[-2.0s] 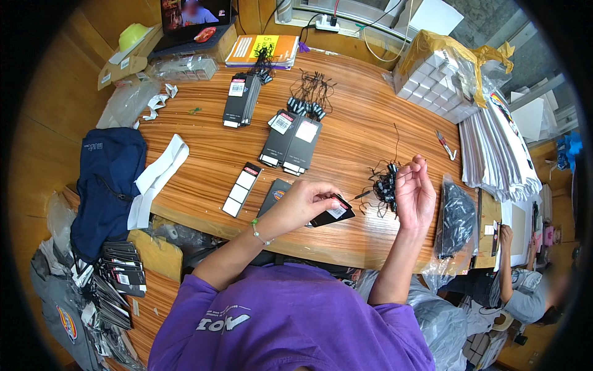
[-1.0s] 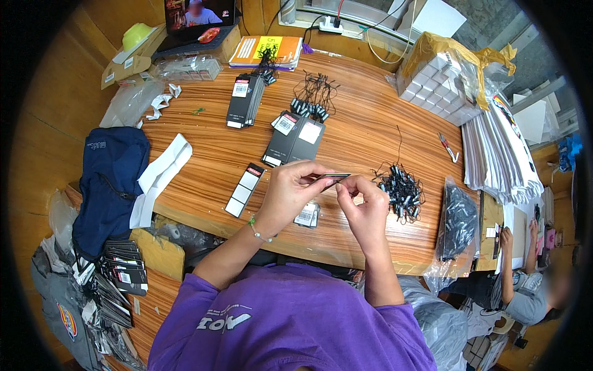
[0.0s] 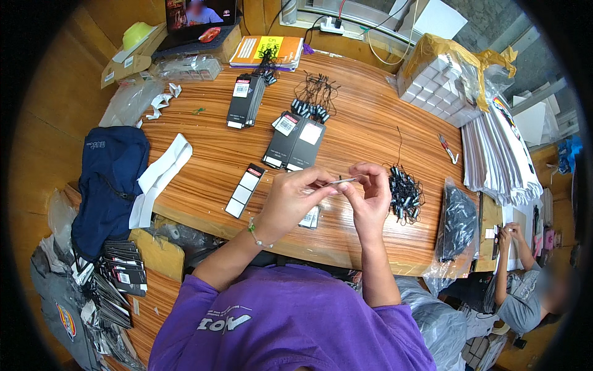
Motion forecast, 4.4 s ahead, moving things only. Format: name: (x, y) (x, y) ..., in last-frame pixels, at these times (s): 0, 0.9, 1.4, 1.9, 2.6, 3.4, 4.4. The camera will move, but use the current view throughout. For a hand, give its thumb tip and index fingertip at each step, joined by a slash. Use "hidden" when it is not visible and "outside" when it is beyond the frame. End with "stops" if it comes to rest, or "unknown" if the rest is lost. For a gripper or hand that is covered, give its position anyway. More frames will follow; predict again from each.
black hang tag with small barcode card: (334, 183) (334, 192) (332, 191) (329, 191) hidden hidden (310, 244)
black string with plastic seal: (341, 179) (358, 179) (368, 182) (348, 180) (333, 185) (332, 191) (326, 191)
narrow tag with white panels: (244, 190) (244, 190) (244, 191) (243, 189) (325, 166) (290, 151) (314, 244)
left hand: (334, 190)/(334, 181) (324, 198)/(328, 194) (250, 187)/(256, 162) (250, 179)/(246, 163) (328, 172)/(328, 162) (324, 184)/(332, 179) (329, 214)/(327, 188)
right hand: (345, 176)/(356, 171) (394, 153)/(388, 153) (388, 160)/(390, 151) (363, 165)/(366, 153) (344, 172)/(350, 169) (343, 169)/(339, 161) (370, 177)/(363, 172)

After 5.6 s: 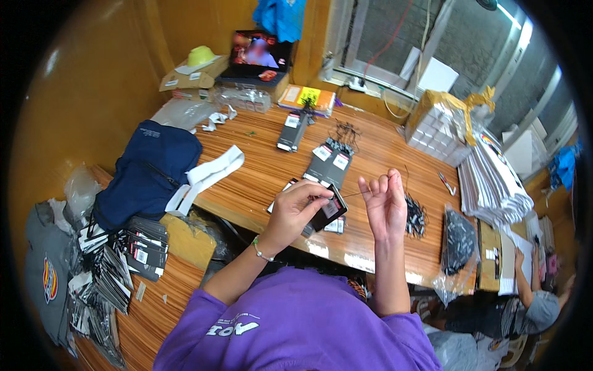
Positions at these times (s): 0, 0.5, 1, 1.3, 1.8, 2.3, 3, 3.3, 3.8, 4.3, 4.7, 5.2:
black hang tag with small barcode card: (327, 210) (292, 202) (326, 187) (316, 176) (335, 172) (330, 181) (324, 175) (322, 188) (306, 181) (309, 195) (230, 174) (232, 188)
black string with plastic seal: (353, 195) (281, 167) (307, 151) (308, 157) (308, 148) (314, 151) (313, 153) (310, 154) (304, 155) (266, 151) (230, 187) (238, 211)
narrow tag with white panels: (328, 206) (290, 201) (317, 165) (317, 162) (317, 157) (339, 164) (321, 171) (313, 174) (301, 179) (292, 188) hidden hidden
left hand: (324, 201)/(327, 192) (283, 175)/(280, 159) (306, 158)/(305, 142) (305, 160)/(307, 148) (306, 154)/(306, 142) (313, 155)/(314, 143) (310, 155)/(314, 147) (310, 156)/(314, 148) (305, 159)/(307, 150) (266, 153)/(267, 147) (232, 191)/(233, 186) (241, 215)/(241, 210)
right hand: (395, 173)/(390, 172) (305, 163)/(302, 159) (325, 151)/(324, 142) (323, 159)/(328, 148) (339, 145)/(349, 137) (326, 155)/(335, 141) (326, 154)/(333, 140) (320, 154)/(324, 142) (314, 156)/(311, 154) (323, 143)/(319, 144) (322, 145)/(321, 147) (318, 146)/(319, 146)

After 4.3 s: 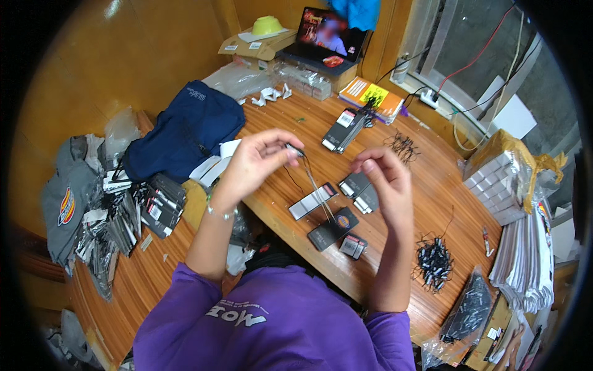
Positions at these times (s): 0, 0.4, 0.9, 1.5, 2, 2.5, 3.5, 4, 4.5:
black hang tag with small barcode card: (329, 215) (262, 159) (261, 173) (261, 174) (261, 174) (261, 174) (306, 217) (337, 197) (331, 206)
black string with plastic seal: (296, 151) (258, 172) (261, 198) hidden hidden hidden (307, 168) (351, 146) (367, 165)
narrow tag with white panels: (312, 201) hidden hidden hidden hidden hidden (308, 220) hidden hidden
left hand: (294, 154)/(298, 146) (258, 177)/(262, 172) (262, 203)/(265, 198) (263, 205)/(263, 201) (263, 205)/(263, 202) (264, 204)/(264, 200) (303, 156)/(303, 132) (333, 179)/(330, 156) (342, 186)/(348, 177)
right hand: (363, 162)/(358, 161) (360, 165)/(360, 164) (356, 164)/(359, 163) (353, 165)/(357, 164) (351, 165)/(355, 163) (350, 166)/(354, 162) (303, 180)/(295, 190) (345, 153)/(328, 161) (388, 142)/(376, 148)

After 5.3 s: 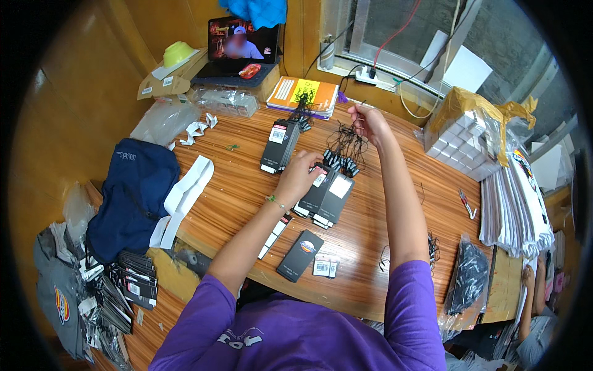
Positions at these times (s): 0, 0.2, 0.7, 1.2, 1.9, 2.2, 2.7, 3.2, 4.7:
black hang tag with colorful logo: (300, 255) (300, 255) (300, 255) (293, 254) (324, 283) (339, 295) (345, 317) (324, 273) (337, 269)
small barcode card: (325, 266) (325, 266) (322, 265) (331, 265) (326, 276) (343, 294) (350, 318) (327, 271) (339, 270)
black string with plastic seal: hidden hidden hidden hidden (412, 263) (424, 275) (365, 294) (400, 279) (338, 286)
left hand: (319, 169)/(319, 159) (313, 183)/(311, 162) (302, 256)/(316, 228) (299, 243)/(306, 226) (318, 271)/(323, 260) (338, 287)/(344, 282) (352, 313)/(357, 312) (323, 267)/(329, 256) (334, 274)/(342, 265)
right hand: (357, 104)/(350, 111) (349, 114)/(349, 121) (328, 261)/(334, 249) (335, 261)/(339, 254) (418, 266)/(422, 267) (433, 273)/(438, 267) (395, 275)/(397, 270) (407, 281)/(407, 275) (347, 268)/(345, 269)

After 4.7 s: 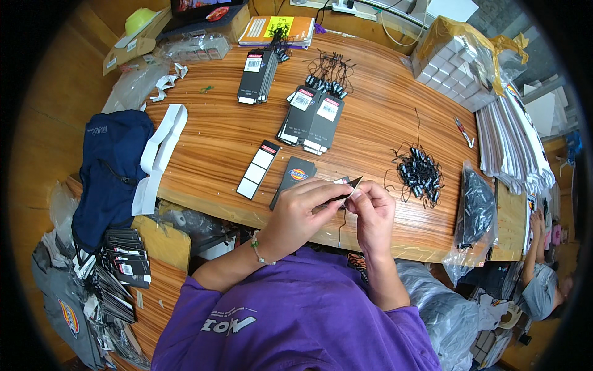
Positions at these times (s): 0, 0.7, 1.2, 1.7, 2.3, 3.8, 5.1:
black hang tag with colorful logo: (340, 192) (325, 179) (373, 183) (396, 218) (380, 211) (351, 214) (360, 179)
black string with plastic seal: (344, 215) (342, 217) (393, 187) (408, 198) (379, 196) (387, 200) (349, 176)
narrow tag with white panels: (258, 170) (258, 170) (258, 170) (257, 169) (285, 175) (357, 169) (370, 193)
left hand: (337, 201)/(345, 187) (339, 210)/(351, 204) (290, 168)/(290, 127) (262, 161)/(265, 138) (288, 170)/(285, 149) (355, 203)/(372, 206) (353, 184)/(357, 164)
right hand: (351, 192)/(349, 195) (358, 196)/(358, 195) (439, 157)/(433, 153) (421, 187)/(426, 176) (390, 195)/(401, 182) (424, 177)/(414, 178) (440, 175)/(435, 172)

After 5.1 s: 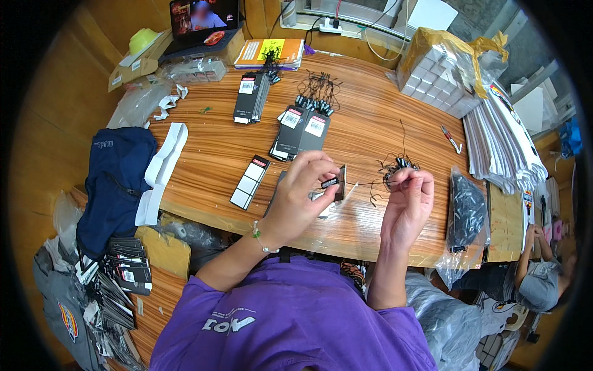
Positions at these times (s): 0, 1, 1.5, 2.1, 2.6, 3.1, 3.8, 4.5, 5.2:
black hang tag with colorful logo: (340, 185) (334, 215) (324, 217) (322, 210) (343, 207) (337, 199) (326, 198) (348, 184) (360, 183)
black string with plastic seal: (331, 183) (336, 192) (336, 199) (337, 198) (360, 178) (361, 184) (352, 192) (373, 173) (401, 187)
narrow tag with white panels: (348, 196) (347, 204) hidden hidden (329, 234) hidden hidden hidden hidden
left hand: (336, 190)/(337, 171) (342, 200)/(339, 185) (338, 206)/(332, 186) (341, 209)/(331, 187) (357, 222)/(351, 187) (342, 199)/(346, 187) (344, 195)/(340, 191) (362, 201)/(355, 160) (365, 188)/(378, 176)
right hand: (417, 176)/(411, 174) (355, 192)/(361, 184) (347, 201)/(353, 193) (352, 199)/(352, 195) (364, 185)/(364, 185) (358, 184)/(356, 187) (356, 185)/(359, 186) (381, 167)/(382, 163) (407, 170)/(408, 167)

